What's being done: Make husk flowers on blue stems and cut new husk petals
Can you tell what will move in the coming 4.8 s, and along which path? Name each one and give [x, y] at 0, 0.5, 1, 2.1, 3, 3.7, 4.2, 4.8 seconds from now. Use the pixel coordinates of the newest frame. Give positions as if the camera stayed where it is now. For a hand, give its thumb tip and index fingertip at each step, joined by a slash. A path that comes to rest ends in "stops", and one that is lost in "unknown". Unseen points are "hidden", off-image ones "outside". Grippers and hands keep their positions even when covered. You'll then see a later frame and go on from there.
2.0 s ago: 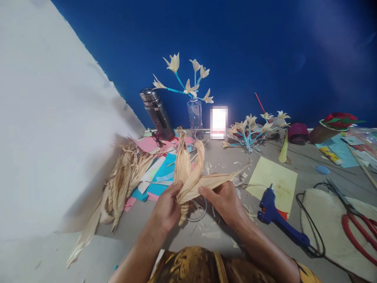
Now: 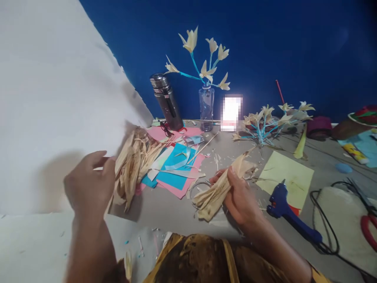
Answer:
pale husk leaf trimmed into a petal: [223, 189] [213, 189] [212, 188] [232, 196] [207, 176] [223, 178] [222, 179] [223, 192]
short broad husk leaf: hidden hidden hidden [146, 157] [154, 154] stops
left hand: [127, 161]/[120, 157] [215, 181]/[210, 187] unknown
right hand: [229, 166]/[219, 176] [218, 176]/[213, 181] [217, 178]/[215, 181] [226, 171]/[225, 180] [208, 183]/[215, 191] [230, 165]/[234, 181] [226, 164]/[228, 175] [224, 167]/[224, 176]

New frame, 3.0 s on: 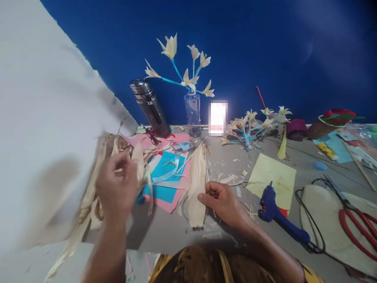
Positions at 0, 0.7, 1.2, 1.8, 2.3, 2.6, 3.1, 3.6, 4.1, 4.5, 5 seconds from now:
pale husk leaf trimmed into a petal: [197, 187] [214, 187] [213, 188] [215, 202] [211, 207] [216, 194] [198, 175] [203, 174] [211, 173] [213, 188] [207, 188]
black-handled scissors: hidden [228, 211] [228, 211] [228, 211] [228, 211] [228, 211] [223, 206] [236, 199] [235, 195] [232, 193] [240, 196]
right hand: [198, 195]/[206, 203] [220, 172]/[225, 189] [216, 172]/[218, 183] [214, 175]/[215, 184] [210, 180]/[211, 188] [218, 172]/[216, 179] [232, 217]/[232, 211] [237, 210]/[233, 206] [226, 203]/[230, 210] [219, 195]/[225, 205] [236, 200]/[231, 213]

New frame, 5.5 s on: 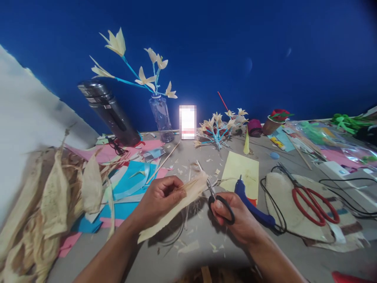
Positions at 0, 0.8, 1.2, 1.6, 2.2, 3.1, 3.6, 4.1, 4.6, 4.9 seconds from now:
pale husk leaf trimmed into a petal: [176, 206] [177, 197] [186, 200] [192, 205] [205, 199] [172, 222] [159, 224] [185, 210] [192, 212] [191, 215]
tapered husk strip: hidden hidden hidden hidden [80, 190] [142, 189] stops
black-handled scissors: [213, 196] [201, 200] [209, 186] [204, 187] [216, 180] [202, 201] [198, 204] [195, 203] [197, 222] [197, 222]
left hand: [187, 192]/[182, 197] [178, 176]/[174, 183] [187, 185]/[181, 189] [197, 196]/[191, 201] [93, 155]/[103, 164] [181, 203]/[181, 207] [167, 215]/[170, 219] [185, 210]/[184, 220] [189, 217]/[191, 227] [189, 220]/[186, 234]
right hand: [214, 202]/[216, 218] [196, 209]/[209, 216] [194, 197]/[196, 190] [199, 197]/[201, 197] [206, 187]/[210, 189] [200, 208]/[206, 202] [197, 214]/[208, 210] [200, 214]/[205, 206] [201, 208]/[188, 192] [196, 216]/[199, 222]

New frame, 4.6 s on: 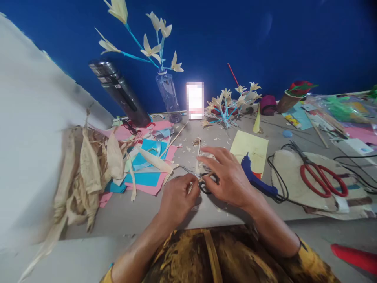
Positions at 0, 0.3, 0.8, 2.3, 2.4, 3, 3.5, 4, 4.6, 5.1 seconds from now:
pale husk leaf trimmed into a petal: [199, 179] [198, 182] [193, 184] [199, 177] [197, 176] [203, 179] [202, 178] [201, 165] [196, 166] [198, 164]
left hand: [196, 183]/[198, 191] [196, 186]/[194, 196] [190, 185]/[188, 196] [196, 182]/[193, 194] [194, 181]/[190, 193] [200, 181]/[195, 193] [201, 180]/[195, 192] [201, 162]/[198, 174] [193, 166]/[186, 171] unknown
right hand: [206, 176]/[195, 162] [202, 182]/[205, 187] [204, 179]/[195, 164] [213, 169]/[206, 167] [223, 161]/[218, 155] [220, 163]/[214, 162] [212, 170]/[205, 172] [202, 163]/[202, 170] [203, 160]/[204, 170] [196, 159]/[198, 167]

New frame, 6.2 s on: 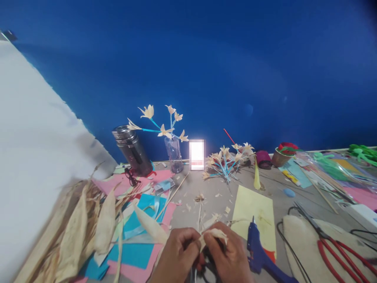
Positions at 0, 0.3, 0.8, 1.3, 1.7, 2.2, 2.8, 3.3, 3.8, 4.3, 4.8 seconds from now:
pale husk leaf trimmed into a petal: [205, 238] [208, 240] [201, 230] [208, 238] [201, 231] [203, 245] [208, 241] [211, 241] [197, 262] [203, 272] [200, 267]
left hand: [200, 242]/[203, 256] [199, 243]/[194, 259] [194, 238]/[191, 254] [201, 244]/[196, 263] [199, 232]/[196, 252] [204, 233]/[213, 259] [211, 249]/[204, 254] [214, 263]/[202, 261] [199, 266]/[189, 265] [210, 271]/[200, 270] [200, 267]/[193, 265]
right hand: [208, 235]/[205, 246] [208, 242]/[202, 249] [217, 226]/[214, 213] [222, 225]/[213, 226] [212, 228]/[208, 230] [208, 234]/[210, 244] [206, 240]/[211, 239] [205, 253]/[213, 249] [223, 228]/[213, 229] [204, 272]/[211, 260] [221, 244]/[212, 240]

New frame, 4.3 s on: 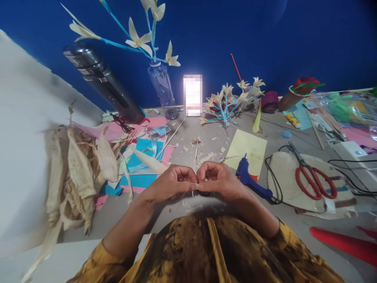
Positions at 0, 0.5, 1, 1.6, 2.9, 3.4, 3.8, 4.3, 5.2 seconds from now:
pale husk leaf trimmed into a petal: [196, 189] [193, 186] [197, 185] [197, 178] [180, 166] [185, 164] [189, 166] [190, 164] [179, 176]
black-handled scissors: [201, 191] [201, 191] [201, 191] [201, 191] [199, 182] [202, 184] [199, 180] [199, 178] [206, 193]
left hand: [202, 188]/[194, 188] [193, 186]/[188, 185] [194, 186]/[189, 186] [195, 178]/[189, 180] [179, 174]/[176, 175] [189, 169]/[186, 172] [191, 169]/[192, 163] [191, 169]/[193, 164] [176, 173]/[178, 174]
right hand: [196, 189]/[203, 181] [213, 170]/[205, 169] [207, 181]/[209, 177] [207, 170]/[205, 165] [209, 187]/[210, 186] [206, 198]/[201, 200] [197, 187]/[200, 197] [196, 189]/[204, 199] [212, 210]/[213, 211]

